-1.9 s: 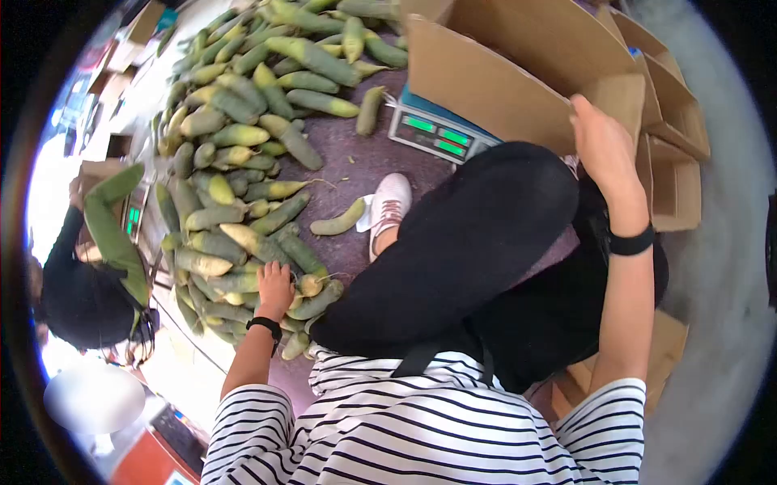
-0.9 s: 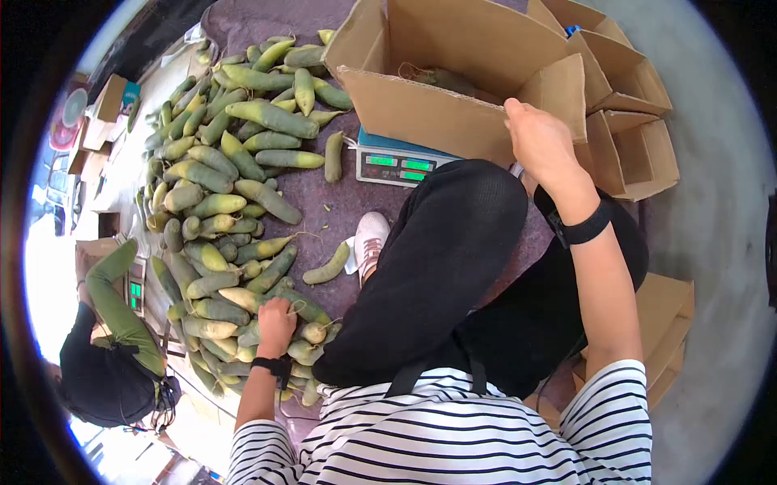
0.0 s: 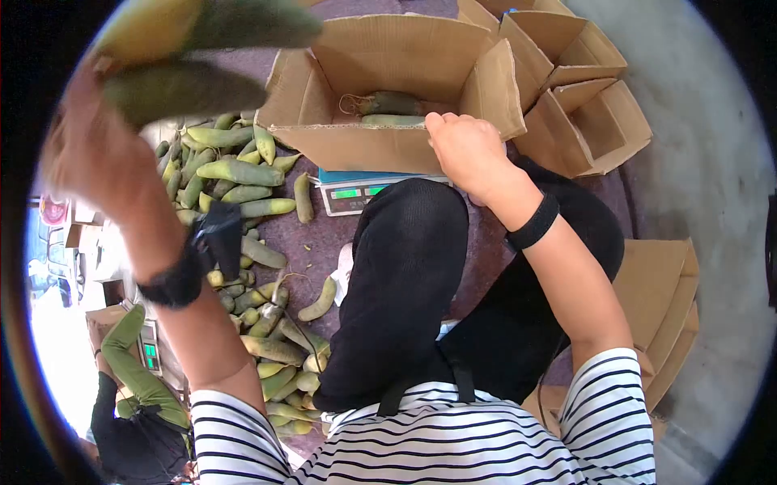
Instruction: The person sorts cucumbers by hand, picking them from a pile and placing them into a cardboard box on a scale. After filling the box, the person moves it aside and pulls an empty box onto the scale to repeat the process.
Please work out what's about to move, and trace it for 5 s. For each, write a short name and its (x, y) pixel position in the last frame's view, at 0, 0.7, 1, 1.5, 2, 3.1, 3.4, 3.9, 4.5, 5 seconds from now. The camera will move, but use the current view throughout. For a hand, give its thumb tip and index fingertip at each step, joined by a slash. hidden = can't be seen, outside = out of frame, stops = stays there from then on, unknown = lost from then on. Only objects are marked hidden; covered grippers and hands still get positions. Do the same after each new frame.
pair of green cucumbers: (194, 58) (391, 109) (391, 109) (391, 109) (391, 109) (391, 109) (391, 109) hidden hidden hidden
slim curved cucumber: (321, 303) (321, 303) (321, 303) (328, 295) (299, 194) (245, 77) (388, 98) stops
short olive-green cucumber: (303, 198) (303, 198) (303, 198) (303, 198) (303, 198) (263, 91) (417, 87) stops
left hand: (108, 83)/(108, 50) (293, 275)/(287, 269) (312, 328)/(302, 319) (324, 310)/(316, 299) (315, 209)/(302, 201) (304, 128)/(262, 85) (353, 121)/(348, 95) (326, 367)/(316, 357) (278, 345)/(266, 358) (275, 339)/(271, 346)
right hand: (436, 139)/(442, 131) (442, 144)/(444, 135) (435, 143)/(439, 128) (432, 142)/(434, 126) (430, 143)/(432, 125) (435, 147)/(444, 132) (438, 144)/(444, 132) (436, 148)/(443, 131) (428, 144)/(428, 120) (432, 146)/(439, 128)

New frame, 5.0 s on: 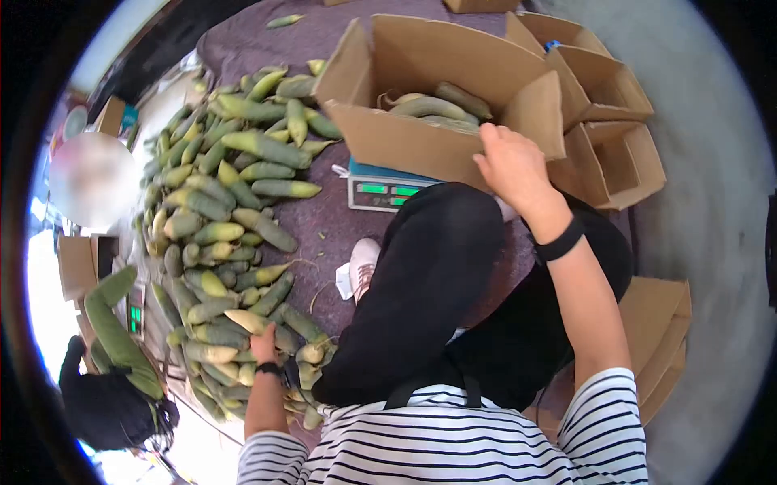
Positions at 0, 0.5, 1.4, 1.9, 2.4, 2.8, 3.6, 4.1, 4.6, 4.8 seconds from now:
empty cardboard box: (653, 330) (653, 330) (653, 330) (653, 330) (653, 330) (653, 330) (653, 330) (653, 330) (655, 353) (655, 349)
large cucumber with pale pointed tip: (257, 326) (226, 216) (448, 112) (437, 111) (426, 107) stops
left hand: (274, 323)/(267, 329) (264, 239)/(230, 217) (419, 292)/(398, 218) (365, 293)/(314, 226) (211, 252)/(185, 232) (336, 285)/(260, 225) (306, 271)/(253, 223) (301, 267)/(253, 222) (301, 289)/(267, 243) (308, 276)/(288, 234)
right hand: (480, 156)/(490, 140) (481, 157)/(491, 142) (485, 157)/(490, 136) (508, 135)/(516, 124) (504, 153)/(510, 143) (499, 156)/(504, 146) (646, 229)/(652, 206) (640, 371)/(653, 368) (632, 361)/(635, 366) (634, 356)/(636, 360)

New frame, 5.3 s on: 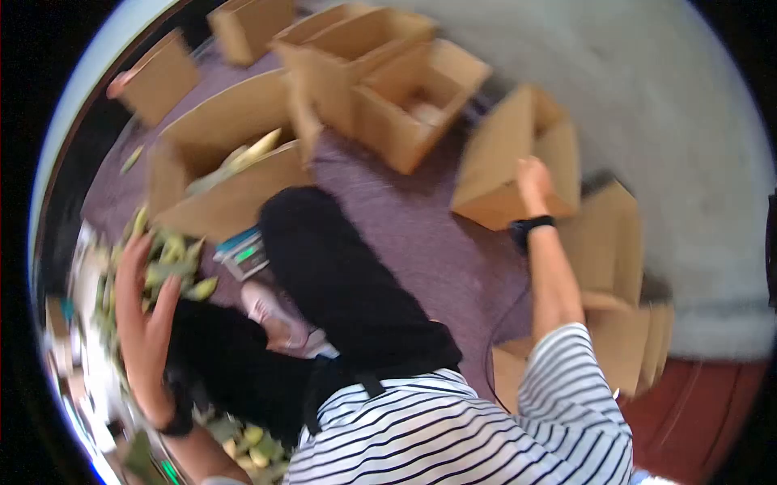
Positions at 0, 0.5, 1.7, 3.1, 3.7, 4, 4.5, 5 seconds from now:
empty cardboard box: (516, 158) (480, 141) stops
cardboard box packed with cucumbers: (512, 370) hidden (545, 372) hidden hidden hidden (562, 390) (562, 390)
left hand: (167, 282)/(149, 240) (144, 186)/(140, 182) (155, 183)/(146, 172) (169, 177)/(153, 169) (169, 173)/(152, 166) (172, 170)/(155, 165) (154, 224)/(138, 208) (176, 275)/(167, 259)
right hand: (521, 159)/(526, 164) (468, 114)/(480, 121) (498, 366)/(504, 358) (428, 189)/(368, 204) (339, 289)/(359, 234) (376, 335)/(374, 292) (428, 442)/(394, 440) (497, 440)/(467, 442)

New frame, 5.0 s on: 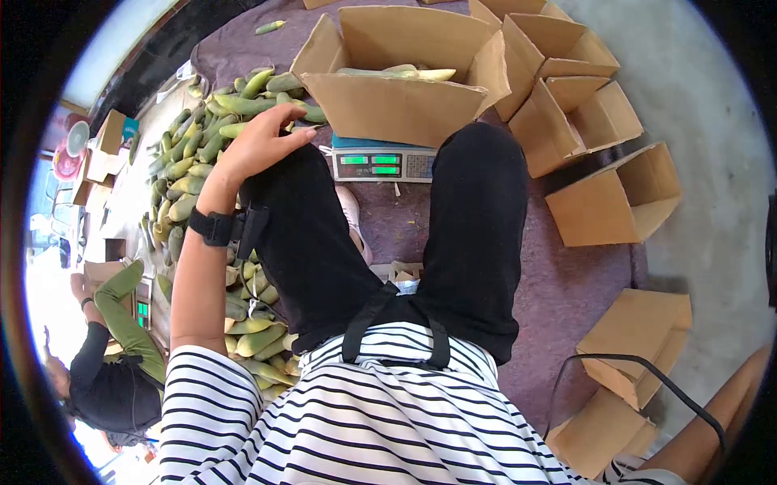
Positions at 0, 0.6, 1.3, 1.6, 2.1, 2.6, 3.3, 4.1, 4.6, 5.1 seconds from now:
open cardboard box with tall flaps: (401, 79) (401, 79) (401, 79) (401, 79) (401, 79) (401, 79) (401, 79) (408, 68) (463, 93) (579, 341)
left hand: (308, 132)/(303, 113) (313, 127)/(304, 112) (308, 129)/(300, 112) (305, 129)/(297, 112) (305, 119)/(299, 104) (330, 5)/(332, 7) (329, 26)/(316, 24) (321, 62)/(315, 61) (371, 58)/(364, 57) (567, 298)/(560, 293)
right hand: (590, 431)/(579, 422) (650, 416)/(646, 407) (698, 393)/(698, 381) (713, 373)/(713, 361) (736, 328)/(735, 315) unknown

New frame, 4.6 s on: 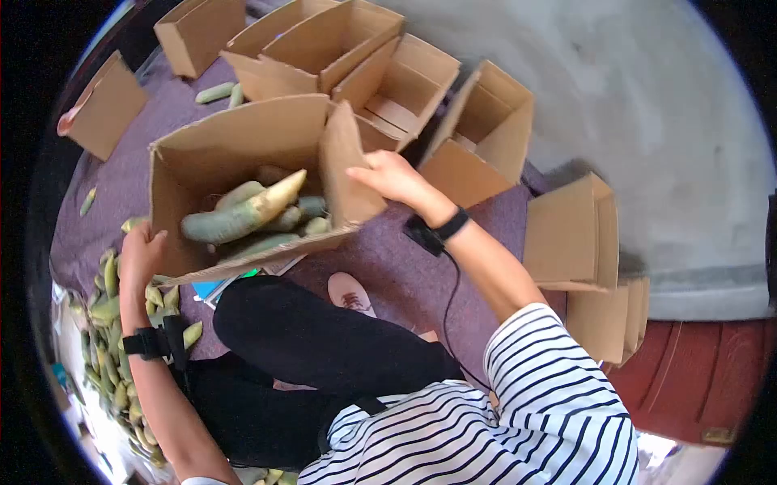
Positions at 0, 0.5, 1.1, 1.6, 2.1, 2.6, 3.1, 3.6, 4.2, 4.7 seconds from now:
open cardboard box with tall flaps: (257, 188) (515, 300) (518, 335) stops
empty cardboard box: (571, 234) (571, 234) (571, 234) (558, 240) (580, 229) (503, 43) (180, 203) (195, 189) stops
left hand: (162, 232)/(157, 233) (477, 298)/(467, 297) (401, 304)/(396, 299) (213, 361)/(198, 336) (198, 367)/(173, 346) (198, 380)/(164, 358) (189, 405)/(156, 385) (189, 416)/(157, 397) (200, 420)/(168, 404) (200, 438)/(178, 422)
right hand: (352, 176)/(365, 182) (552, 343)/(551, 344) (591, 256)/(598, 253) (561, 271)/(563, 265) (597, 248)/(600, 249) (620, 175)/(620, 163) (217, 235)/(215, 215) (130, 297)/(97, 261) (646, 264)/(671, 222) (697, 330)/(698, 205)

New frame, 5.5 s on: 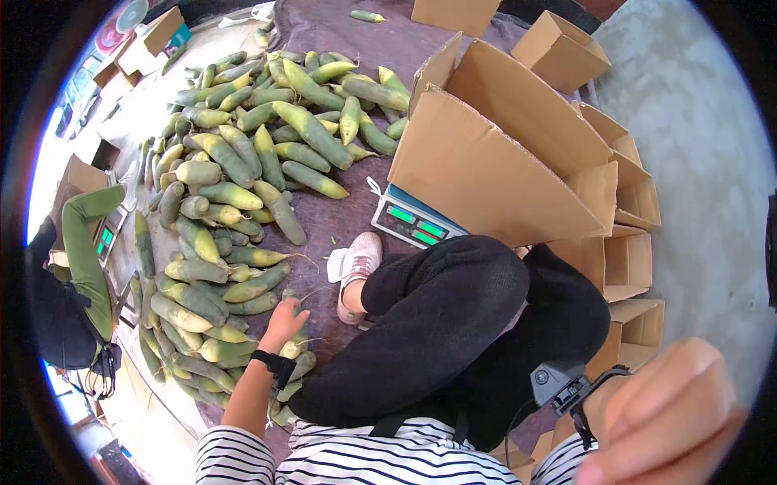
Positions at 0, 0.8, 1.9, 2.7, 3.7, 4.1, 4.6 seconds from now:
long grey-green cucumber: (280, 212) (280, 212) (401, 106) hidden hidden hidden hidden
green cucumber with yellowish end: (293, 309) (293, 309) (293, 309) (293, 309) (304, 307) (384, 137) hidden
left hand: (307, 315)/(297, 305) (291, 238)/(278, 232) (379, 170)/(357, 125) (409, 133)/(401, 123) (316, 310)/(298, 293) (353, 162)/(313, 115) (393, 230)/(384, 213)

